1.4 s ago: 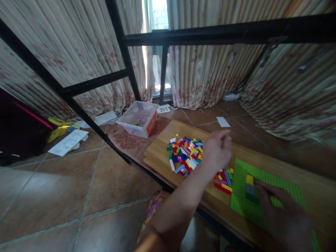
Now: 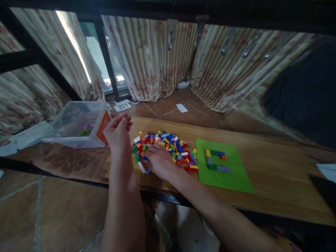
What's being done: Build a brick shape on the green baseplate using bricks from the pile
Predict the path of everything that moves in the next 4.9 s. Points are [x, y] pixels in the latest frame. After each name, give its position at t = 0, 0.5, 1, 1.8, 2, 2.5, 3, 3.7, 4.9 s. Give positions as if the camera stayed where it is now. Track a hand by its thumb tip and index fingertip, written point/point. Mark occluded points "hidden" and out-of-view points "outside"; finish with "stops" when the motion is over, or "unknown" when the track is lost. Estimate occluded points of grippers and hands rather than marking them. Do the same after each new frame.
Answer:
dark blue brick: [145, 158] [233, 157] [231, 161] [225, 162] [225, 162] [227, 162] hidden hidden [224, 161]
left hand: [127, 119]/[128, 116] [173, 122]/[173, 120] [222, 162]/[227, 153] [222, 165]/[227, 155] [222, 164]/[227, 155] [217, 158]/[222, 148] [215, 155]/[219, 146] [219, 161]/[223, 154] [215, 164]/[221, 156]
right hand: [145, 159]/[144, 160] [236, 159]/[227, 160] [234, 160]/[227, 158] [227, 159]/[222, 158] [227, 158]/[222, 157] [228, 160]/[226, 159] [228, 161]/[227, 161] [224, 162]/[225, 161] [227, 155]/[227, 162]

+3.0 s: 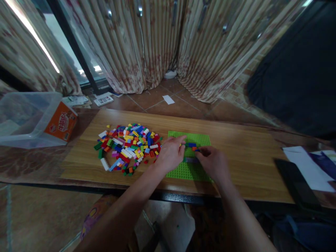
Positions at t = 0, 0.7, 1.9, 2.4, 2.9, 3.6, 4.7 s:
left hand: [183, 146]/[187, 137] [187, 152]/[192, 145] [184, 156]/[190, 147] [194, 160]/[197, 152] [194, 158]/[197, 151] [195, 159]/[199, 152] [193, 160]/[197, 159]

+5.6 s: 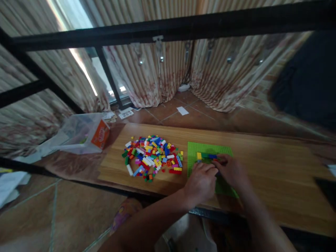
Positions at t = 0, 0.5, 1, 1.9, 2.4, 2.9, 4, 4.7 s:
dark green brick: [125, 154] [125, 154] [137, 151] [162, 145] [203, 160] [220, 155] [205, 156] [205, 157]
left hand: [217, 179]/[221, 174] [193, 155]/[197, 150] [127, 151]/[128, 152] [160, 147]/[161, 151] [204, 156]/[203, 164] [199, 154]/[199, 156] [197, 157]/[200, 157] [197, 158]/[199, 156]
right hand: [214, 160]/[216, 157] [215, 160]/[220, 159] [216, 158]/[218, 158] [226, 151]/[225, 147] [208, 162]/[204, 157] [225, 155]/[221, 154] [211, 160]/[208, 156] [203, 161]/[206, 158]

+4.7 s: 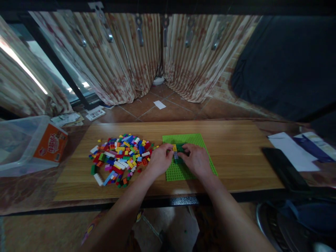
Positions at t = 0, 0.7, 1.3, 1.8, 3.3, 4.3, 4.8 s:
dark green brick: [180, 148] [179, 151] [178, 150] [180, 155] [185, 153] [186, 156] [188, 153]
left hand: [172, 152]/[175, 149] [172, 154]/[176, 148] [173, 155]/[176, 148] [172, 155]/[176, 149] [181, 159]/[182, 152] [187, 166]/[186, 152] [187, 165]/[185, 152]
right hand: [179, 153]/[181, 150] [183, 151]/[179, 148] [180, 153]/[178, 148] [183, 153]/[178, 152] [193, 152]/[187, 153] [188, 152]/[192, 149] [191, 150]/[192, 149]

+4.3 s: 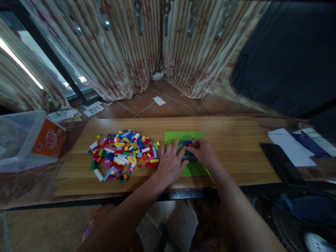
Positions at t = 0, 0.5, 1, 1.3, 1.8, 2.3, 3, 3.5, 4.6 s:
left hand: [187, 161]/[186, 147] [187, 160]/[185, 147] [186, 159]/[190, 156] [185, 159]/[190, 156] [187, 160]/[190, 158] [168, 141]/[172, 136] [131, 143]/[139, 133] [129, 142]/[135, 134] [175, 139]/[173, 149]
right hand: [188, 147]/[192, 145] [191, 146]/[192, 144] [191, 153]/[192, 145] [191, 153]/[192, 145] [192, 153]/[192, 144] [189, 144]/[192, 139] [181, 146]/[182, 144] [182, 146]/[182, 144] [177, 137]/[174, 144]

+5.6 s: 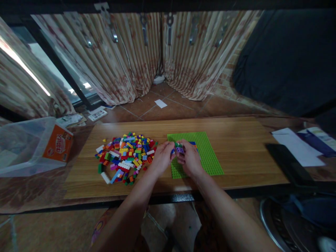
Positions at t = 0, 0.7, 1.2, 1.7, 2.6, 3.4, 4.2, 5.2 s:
small blue brick: [173, 151] [170, 144] [172, 141] [173, 144] [117, 125] [102, 127] [171, 145] [190, 147]
left hand: [175, 143]/[173, 151] [174, 148]/[176, 144] [178, 146]/[173, 147] [178, 147]/[172, 151] [119, 124]/[122, 131] [106, 125]/[108, 132] [172, 145]/[172, 152] [178, 151]/[179, 150]
right hand: [180, 139]/[177, 145] [177, 142]/[175, 145] [176, 140]/[174, 147] [177, 140]/[176, 148] [151, 143]/[153, 145] [128, 153]/[130, 148] [171, 149]/[169, 141] [191, 148]/[188, 144]

